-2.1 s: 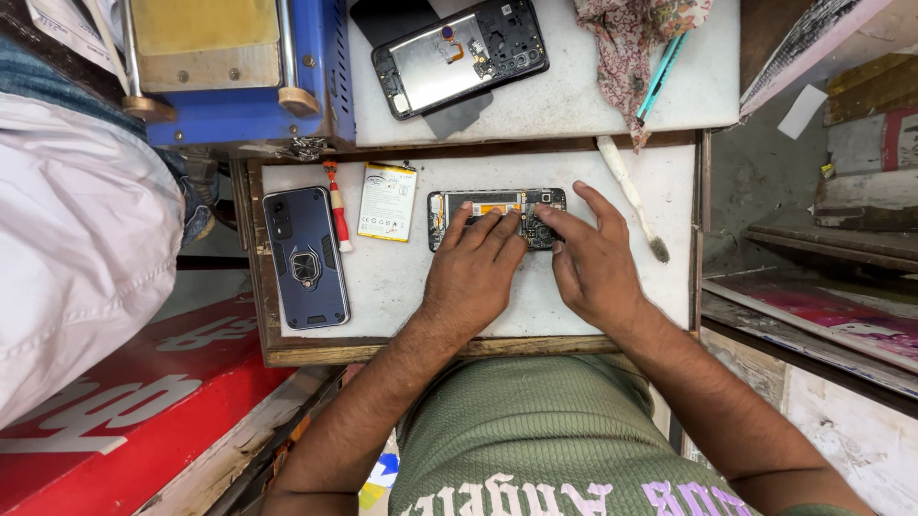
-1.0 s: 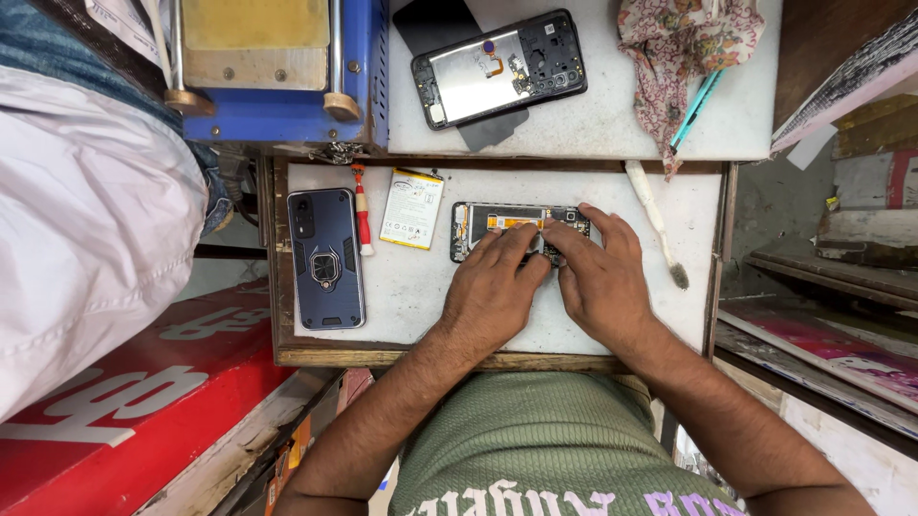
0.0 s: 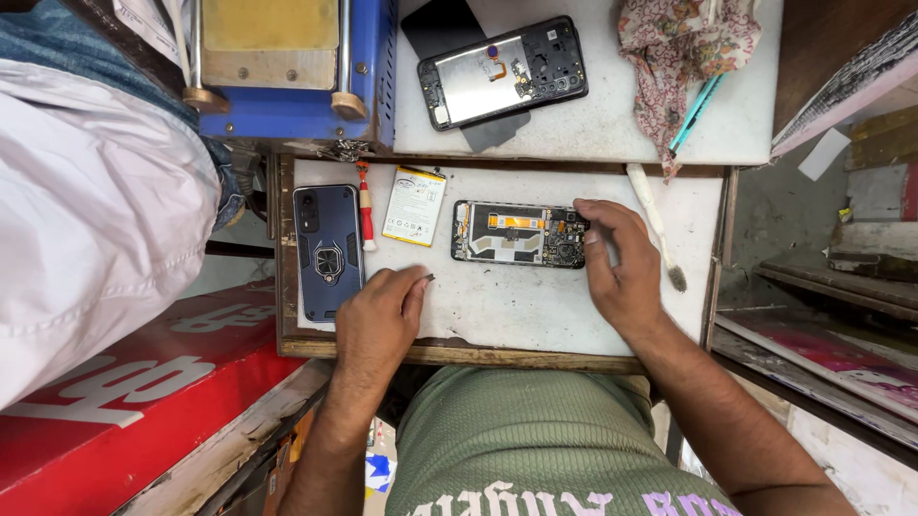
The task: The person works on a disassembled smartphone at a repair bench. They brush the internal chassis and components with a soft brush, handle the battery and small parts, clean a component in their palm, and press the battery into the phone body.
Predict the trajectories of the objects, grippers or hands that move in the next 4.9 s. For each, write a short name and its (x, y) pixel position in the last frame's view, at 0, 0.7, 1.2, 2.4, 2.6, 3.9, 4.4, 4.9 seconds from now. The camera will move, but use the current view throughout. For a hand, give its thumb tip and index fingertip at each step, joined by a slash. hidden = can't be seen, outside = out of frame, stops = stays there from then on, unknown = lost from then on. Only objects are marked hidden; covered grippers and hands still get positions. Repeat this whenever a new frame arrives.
left hand: (422, 281)/(417, 267) (461, 252)/(453, 236) (462, 250)/(456, 240) (462, 245)/(459, 232) (460, 247)/(457, 234) (438, 290)/(429, 280) (436, 282)/(428, 275) (446, 279)/(429, 274)
right hand: (592, 234)/(586, 211) (573, 254)/(556, 248) (527, 294)/(508, 271) (493, 306)/(485, 264) (484, 306)/(477, 264) (630, 256)/(631, 229) (614, 262)/(614, 237) (710, 223)/(721, 197)

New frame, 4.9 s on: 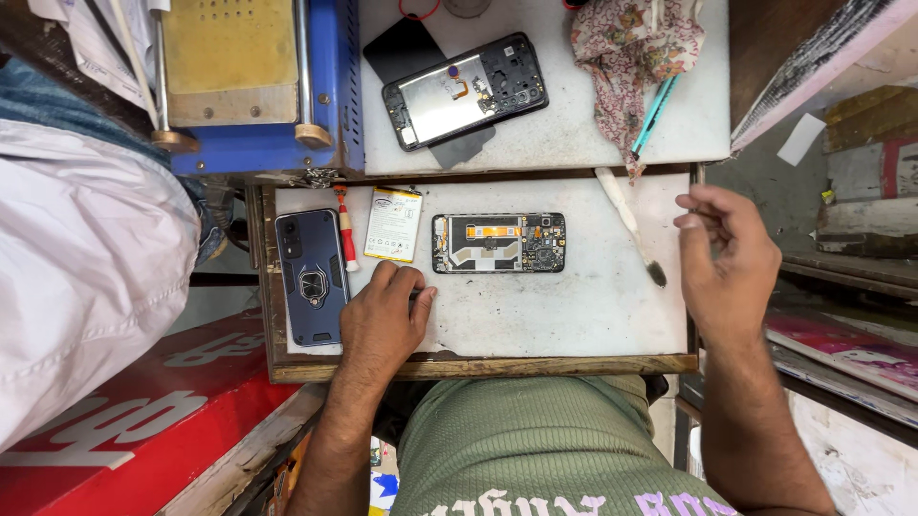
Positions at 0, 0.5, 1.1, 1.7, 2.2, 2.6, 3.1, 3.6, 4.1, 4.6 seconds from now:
white toothbrush: (630, 224) (630, 263) (522, 317) (451, 203) outside outside outside outside outside (448, 288)
left hand: (435, 293)/(417, 289) (438, 296)/(429, 281) (483, 336)/(483, 320) (452, 258)/(444, 221) outside outside outside outside outside (440, 319)/(440, 274)
right hand: (686, 219)/(694, 192) (664, 313)/(660, 281) (570, 312)/(565, 284) (555, 230)/(554, 202) outside outside outside outside outside (552, 247)/(543, 189)

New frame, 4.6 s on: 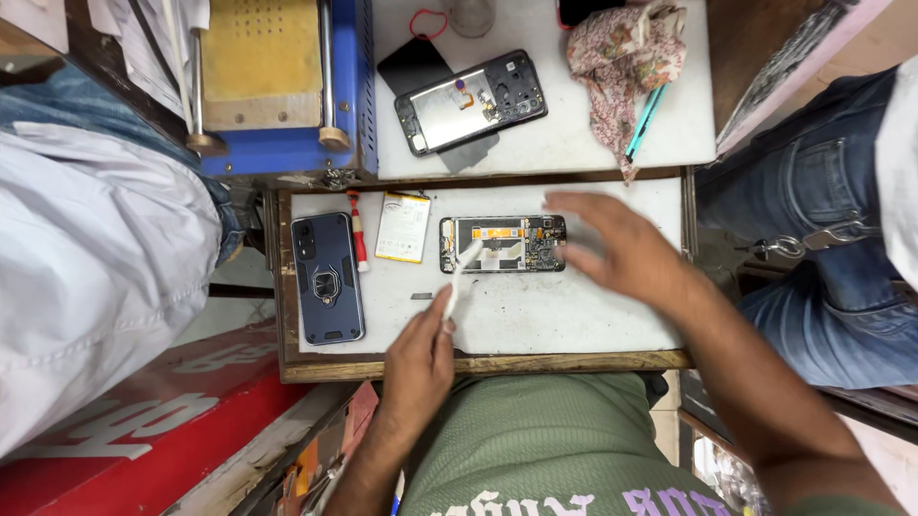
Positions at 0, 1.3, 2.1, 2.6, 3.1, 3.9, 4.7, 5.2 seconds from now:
white toothbrush: (455, 290) (509, 266) (494, 286) (495, 291) (520, 296) (506, 300) (510, 276) (502, 272)
left hand: (445, 322)/(446, 278) (493, 339)/(495, 285) (487, 348)/(495, 295) (485, 340)/(492, 296) (494, 336)/(508, 296) (497, 339)/(508, 292) (499, 335)/(502, 285) (494, 335)/(495, 284)
right hand: (553, 250)/(543, 195) (531, 277)/(538, 234) (579, 246)/(540, 237) (577, 247)/(541, 241) (578, 247)/(541, 238) (590, 246)/(555, 221) (556, 256)/(552, 226) (552, 255)/(548, 230)

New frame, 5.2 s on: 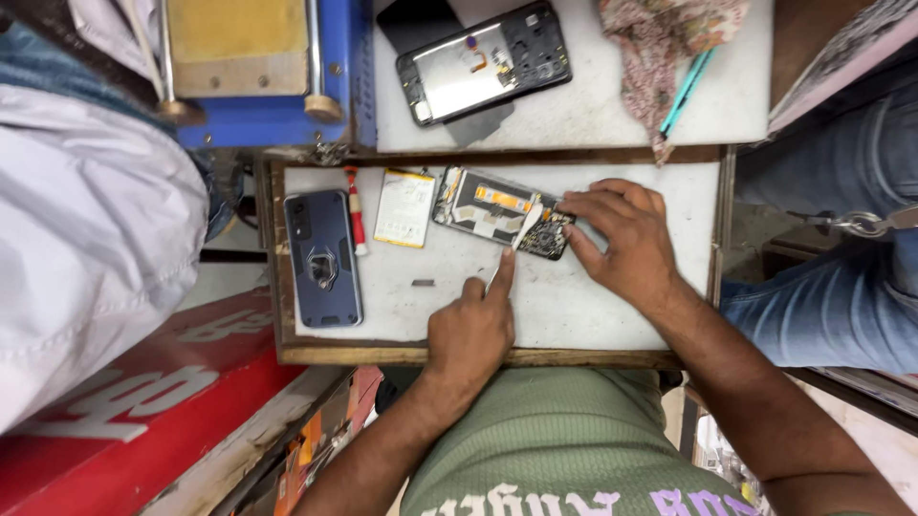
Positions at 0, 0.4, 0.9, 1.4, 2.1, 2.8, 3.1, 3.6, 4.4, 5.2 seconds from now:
white toothbrush: (512, 249) (514, 260) (508, 263) (527, 282) (502, 263) (509, 243) (517, 247) (583, 298) (635, 211) (628, 217)
open phone chassis with orange flex cable: (502, 214) (504, 213) (502, 212) (504, 213) (502, 211) (503, 210) (504, 209) (509, 205) (509, 207) (505, 234)
left hand: (501, 314)/(504, 262) (503, 319)/(506, 267) (496, 321)/(502, 269) (501, 333)/(514, 285) (494, 319)/(503, 273) (502, 298)/(512, 254) (502, 299)/(511, 252) (547, 337)/(560, 300) (476, 248)/(487, 221) (445, 273)/(439, 246)
right hand: (568, 233)/(564, 207) (569, 234)/(566, 208) (565, 232)/(563, 206) (570, 231)/(567, 207) (570, 230)/(566, 207) (586, 222)/(565, 202) (591, 221)/(567, 202) (626, 270)/(609, 261) (664, 259)/(668, 244) (547, 313)/(543, 267)

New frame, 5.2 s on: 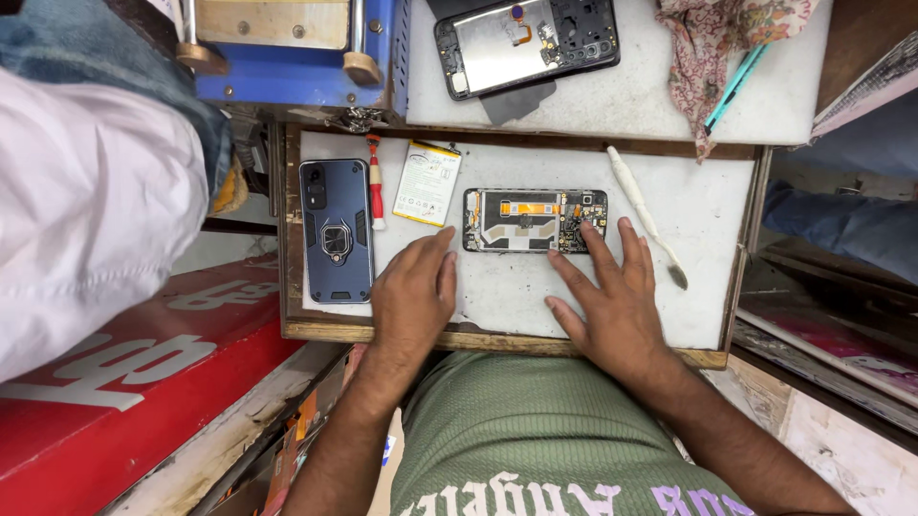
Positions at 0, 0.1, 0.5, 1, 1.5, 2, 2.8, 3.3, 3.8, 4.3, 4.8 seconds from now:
white toothbrush: (645, 215) (645, 215) (645, 215) (645, 215) (645, 215) (645, 215) (645, 215) (633, 208) (531, 230) (549, 228) (548, 238)
small black circuit board: (549, 46) (549, 46) (549, 46) (549, 46) (549, 46) hidden hidden (691, 255) (663, 224) (589, 188) (588, 190)
left hand: (454, 256)/(450, 229) (462, 252)/(459, 223) (469, 249)/(464, 217) (445, 234)/(444, 210) (426, 226)/(420, 201) (539, 56)/(541, 6) (581, 233)/(597, 210) (612, 200)/(629, 186) (514, 258)/(524, 218) (510, 267)/(544, 227) (504, 268)/(536, 229)
right hand: (553, 304)/(554, 257) (540, 309)/(545, 256) (508, 304)/(506, 252) (493, 300)/(485, 251) (613, 236)/(615, 205) (645, 230)/(639, 212) (637, 207)/(583, 193) (741, 239)/(689, 214) (675, 196)/(678, 158) (653, 138)/(591, 123) (655, 142)/(583, 130)

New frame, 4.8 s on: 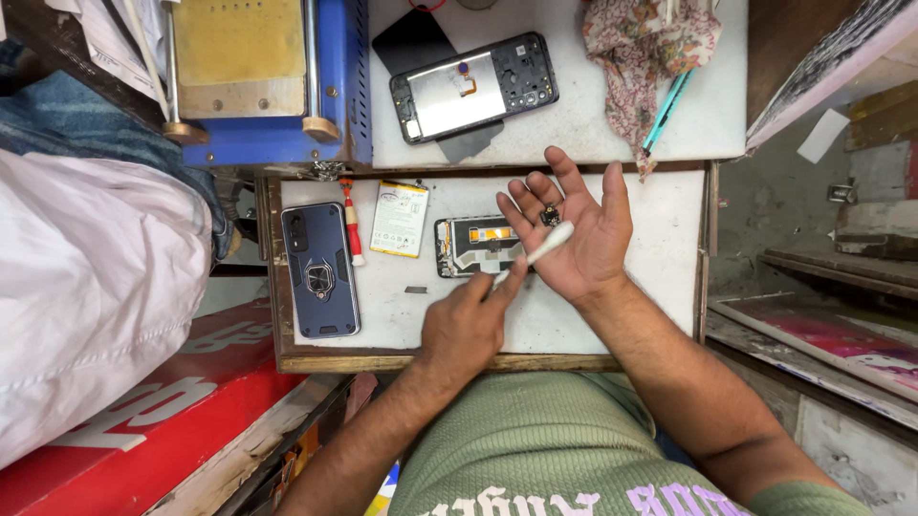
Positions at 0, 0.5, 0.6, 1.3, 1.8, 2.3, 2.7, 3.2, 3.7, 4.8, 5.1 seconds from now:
white toothbrush: (526, 261) (525, 260) (503, 240) (504, 244) (508, 248) (515, 249) (520, 260) (515, 244) (568, 243) (533, 252) (510, 264)
small black circuit board: (549, 215) (547, 217) (547, 226) (549, 222) (551, 226) (551, 226) (547, 210) (552, 223) (549, 219) (574, 208) (573, 213)
left hand: (490, 293)/(514, 253) (486, 296)/(512, 251) (486, 293)/(508, 248) (487, 294)/(508, 247) (488, 292)/(508, 248) (493, 293)/(510, 247) (497, 294)/(513, 247) (494, 275)/(498, 234) (556, 260)/(555, 219) (509, 293)/(531, 252) (493, 285)/(496, 247)
right hand: (616, 163)/(549, 158) (619, 164)/(542, 153) (619, 164)/(541, 152) (625, 164)/(541, 143) (623, 166)/(541, 144) (624, 168)/(542, 141) (632, 166)/(549, 135) (633, 170)/(552, 136) (629, 173)/(550, 138) (641, 160)/(571, 139) (616, 163)/(563, 147)

